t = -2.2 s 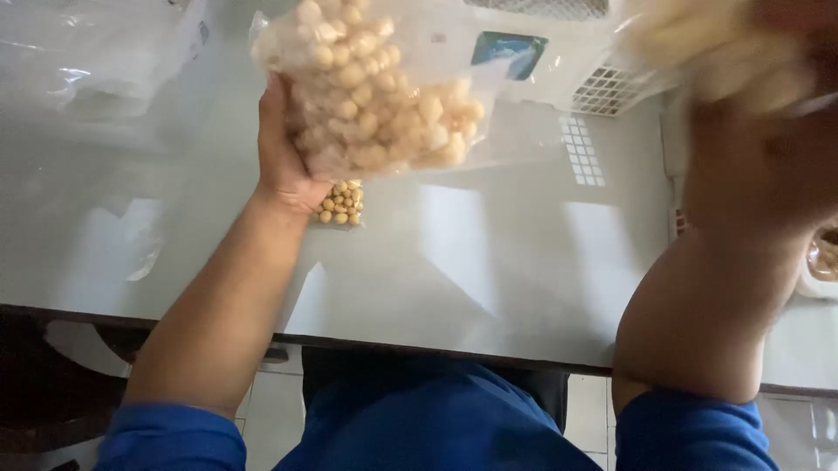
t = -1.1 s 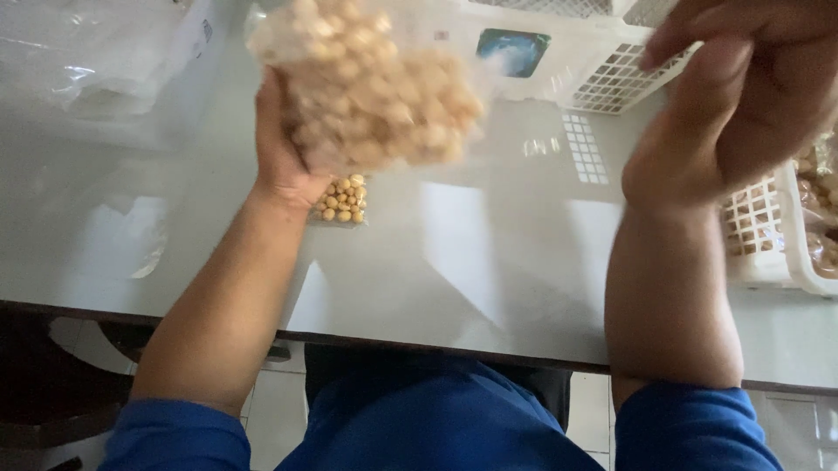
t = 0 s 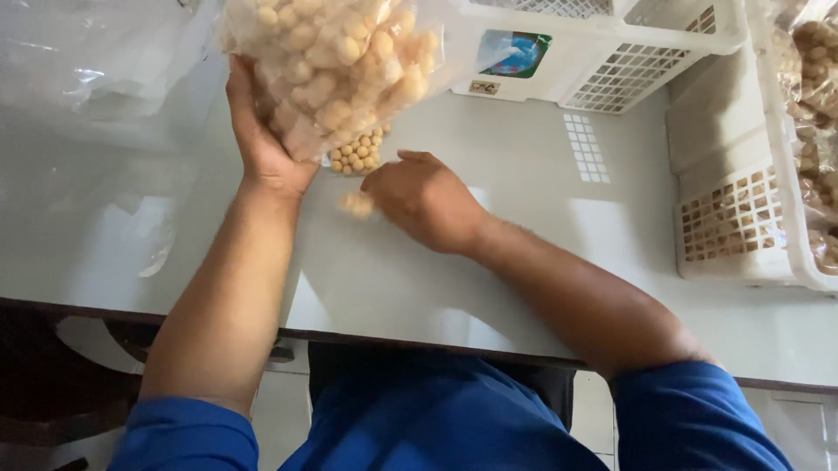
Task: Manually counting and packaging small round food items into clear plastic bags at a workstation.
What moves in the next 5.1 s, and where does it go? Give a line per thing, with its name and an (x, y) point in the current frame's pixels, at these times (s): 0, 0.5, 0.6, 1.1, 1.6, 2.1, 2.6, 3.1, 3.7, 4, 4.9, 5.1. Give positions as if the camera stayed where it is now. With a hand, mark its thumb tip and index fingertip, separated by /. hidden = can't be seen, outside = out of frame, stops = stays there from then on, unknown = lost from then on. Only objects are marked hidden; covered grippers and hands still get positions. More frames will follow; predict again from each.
large clear bag of snack packets: (334, 68) (339, 70) (347, 73) (399, 105) (414, 118) (391, 99) (346, 72) (359, 74) (342, 67) (358, 70) (416, 116) (419, 118)
small packet of round snacks: (363, 201) (528, 48) (563, 23) (620, 79) (499, 108) hidden hidden hidden hidden hidden hidden hidden
small packet of round snacks: (357, 153) (357, 153) (357, 153) (357, 153) (357, 153) (357, 153) (357, 153) (383, 158) (483, 61) outside (515, 89) (500, 85)
left hand: (234, 59)/(283, 25) (234, 60)/(288, 26) (241, 62)/(295, 31) (296, 76)/(354, 61) (316, 84)/(377, 76) (287, 74)/(345, 61) (233, 57)/(291, 29) (252, 60)/(307, 34) (233, 59)/(295, 32) (249, 62)/(310, 36) (316, 84)/(370, 73) (316, 85)/(371, 74)
right hand: (391, 196)/(378, 197) (527, 39)/(539, 45) (576, 13)/(588, 27) (635, 68)/(640, 44) (512, 112)/(538, 52) (720, 16)/(669, 44) (412, 166)/(363, 155) (410, 167)/(397, 153) (491, 64)/(499, 44) outside (523, 54)/(561, 114) (528, 80)/(504, 65)

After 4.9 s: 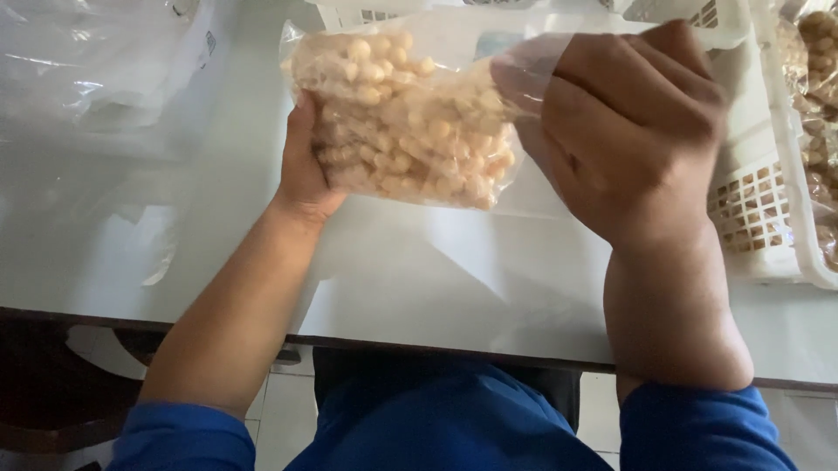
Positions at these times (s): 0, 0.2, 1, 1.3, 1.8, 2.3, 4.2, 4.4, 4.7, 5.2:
large clear bag of snack packets: (409, 120) (412, 122) (317, 68) (326, 73) (328, 71) (358, 83) (464, 74) (461, 70) (439, 115) (461, 140)
small packet of round snacks: hidden hidden (373, 123) (391, 149) (438, 108) (601, 41) hidden hidden hidden hidden
left hand: (306, 91)/(362, 78) (306, 92)/(362, 79) (206, 63)/(264, 26) (216, 66)/(273, 36) (215, 67)/(279, 36) (249, 75)/(310, 61) (327, 103)/(383, 75) (363, 126)/(387, 88) (442, 187)/(408, 94) (456, 202)/(410, 79)
right hand: (508, 57)/(549, 116) (515, 83)/(489, 68) (408, 170)/(373, 118) (403, 180)/(378, 137) (452, 97)/(441, 103) (661, 22)/(646, 25) unknown

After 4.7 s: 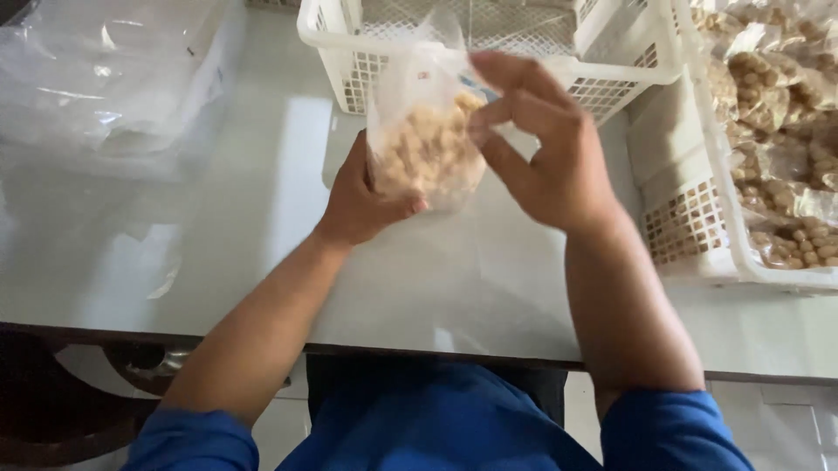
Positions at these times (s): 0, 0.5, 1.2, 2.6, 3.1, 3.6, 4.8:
large clear bag of snack packets: (426, 141) (451, 162) (505, 192) hidden outside outside outside
left hand: (430, 202)/(398, 123) (442, 214)/(400, 111) (470, 168)/(465, 154) (421, 156)/(421, 155) (416, 160)/(417, 161) (416, 161)/(417, 160) (420, 166)/(423, 162)
right hand: (479, 124)/(478, 121) (456, 192)/(472, 110) (576, 151)/(571, 152) unknown

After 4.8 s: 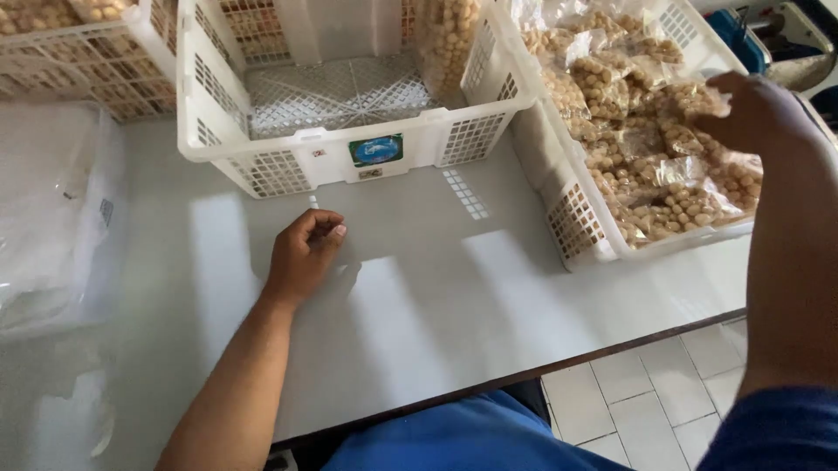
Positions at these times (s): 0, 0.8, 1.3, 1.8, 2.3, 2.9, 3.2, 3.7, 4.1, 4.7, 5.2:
small packet of round snacks: (700, 105) (614, 97) (378, 246) (297, 238) (285, 230) (260, 235) stops
small packet of round snacks: hidden hidden hidden hidden hidden (530, 56) (353, 163) (341, 128) (344, 123) (351, 87) (320, 142)
left hand: (340, 231)/(342, 226) (372, 247)/(374, 241) (371, 239)/(375, 233) (295, 223)/(267, 187) (280, 214)/(256, 188) (350, 213)/(336, 184) (410, 163)/(408, 129) (391, 159)/(381, 131) (370, 146)/(363, 136) (379, 151)/(379, 105) (332, 127)/(325, 112)
right hand: (691, 118)/(712, 80) (640, 118)/(626, 95) (433, 224)/(424, 196) (568, 86)/(586, 91) (554, 101)/(581, 75) (547, 60)/(581, 22) (404, 157)/(433, 72) (414, 117)/(428, 110) (397, 130)/(405, 112) (380, 135)/(375, 81) (376, 119)/(383, 99)

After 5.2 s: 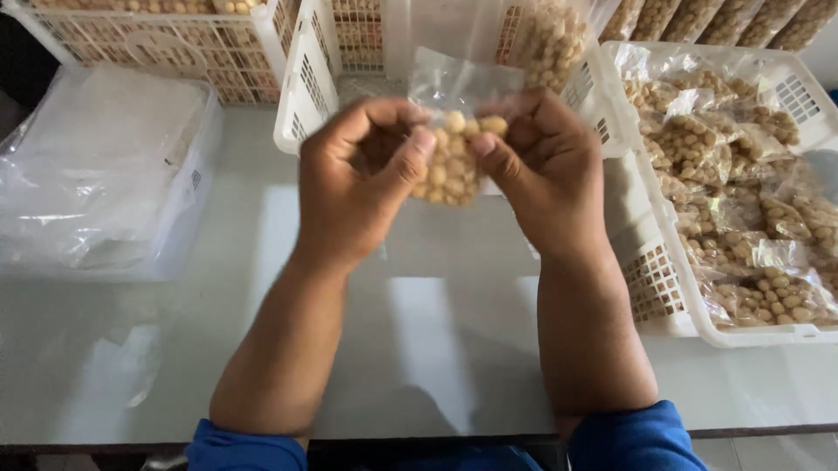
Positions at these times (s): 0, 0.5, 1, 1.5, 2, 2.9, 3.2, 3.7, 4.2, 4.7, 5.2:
small packet of round snacks: (454, 154) (396, 240) (396, 233) stops
small packet of round snacks: hidden hidden hidden hidden hidden hidden (468, 123) (481, 125) (490, 122) (483, 118) (502, 121)
left hand: (431, 141)/(426, 126) (306, 89)/(275, 47) (331, 88)/(324, 69) (349, 96)/(346, 84) (356, 99)/(354, 88) (415, 121)/(406, 87) (459, 136)/(455, 120) (468, 151)/(469, 134) (465, 151)/(466, 135) (466, 146)/(455, 140) (464, 148)/(445, 108)
right hand: (474, 140)/(483, 122) (407, 220)/(413, 208) (617, 88)/(578, 99) (628, 85)/(656, 108) (649, 88)/(651, 91) (596, 42)/(636, 10) (521, 133)/(478, 106) (484, 146)/(495, 117) (494, 137)/(534, 149) (492, 131)/(512, 146) (486, 137)/(465, 136)

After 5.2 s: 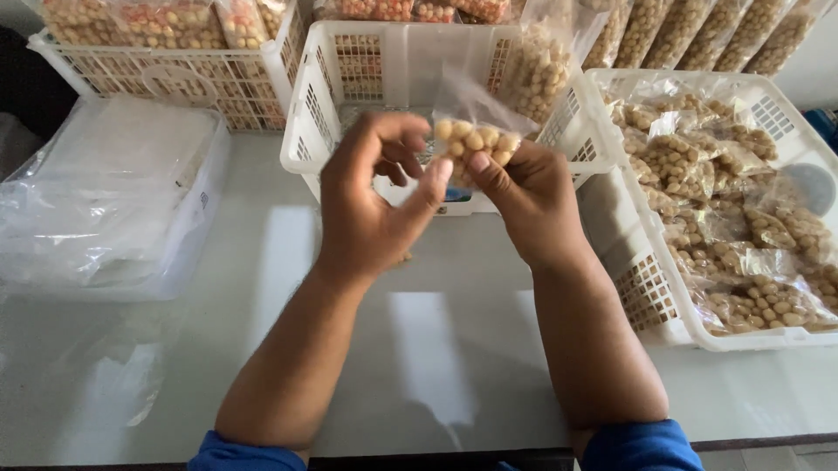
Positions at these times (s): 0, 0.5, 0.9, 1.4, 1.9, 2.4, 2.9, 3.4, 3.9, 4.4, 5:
small packet of round snacks: (477, 141) (465, 157) (433, 246) stops
small packet of round snacks: hidden hidden hidden hidden hidden (692, 129) (687, 108) (483, 162) (462, 146) (499, 151) (484, 161)
left hand: (448, 168)/(429, 132) (428, 148)/(412, 126) (391, 125)/(383, 114) (401, 133)/(400, 121) (401, 133)/(402, 128) (408, 139)/(409, 134) (473, 185)/(473, 148) (452, 175)/(458, 151) (453, 164)/(440, 153) (454, 183)/(479, 157) (443, 158)/(441, 150)
right hand: (469, 157)/(451, 158) (470, 166)/(494, 149) (447, 240)/(455, 242) (500, 226)/(506, 223) (672, 141)/(699, 111) (694, 135)/(699, 151) (707, 111)/(717, 111) (502, 164)/(520, 151) (488, 162)/(499, 152) (478, 167)/(483, 137) (486, 176)/(487, 149)

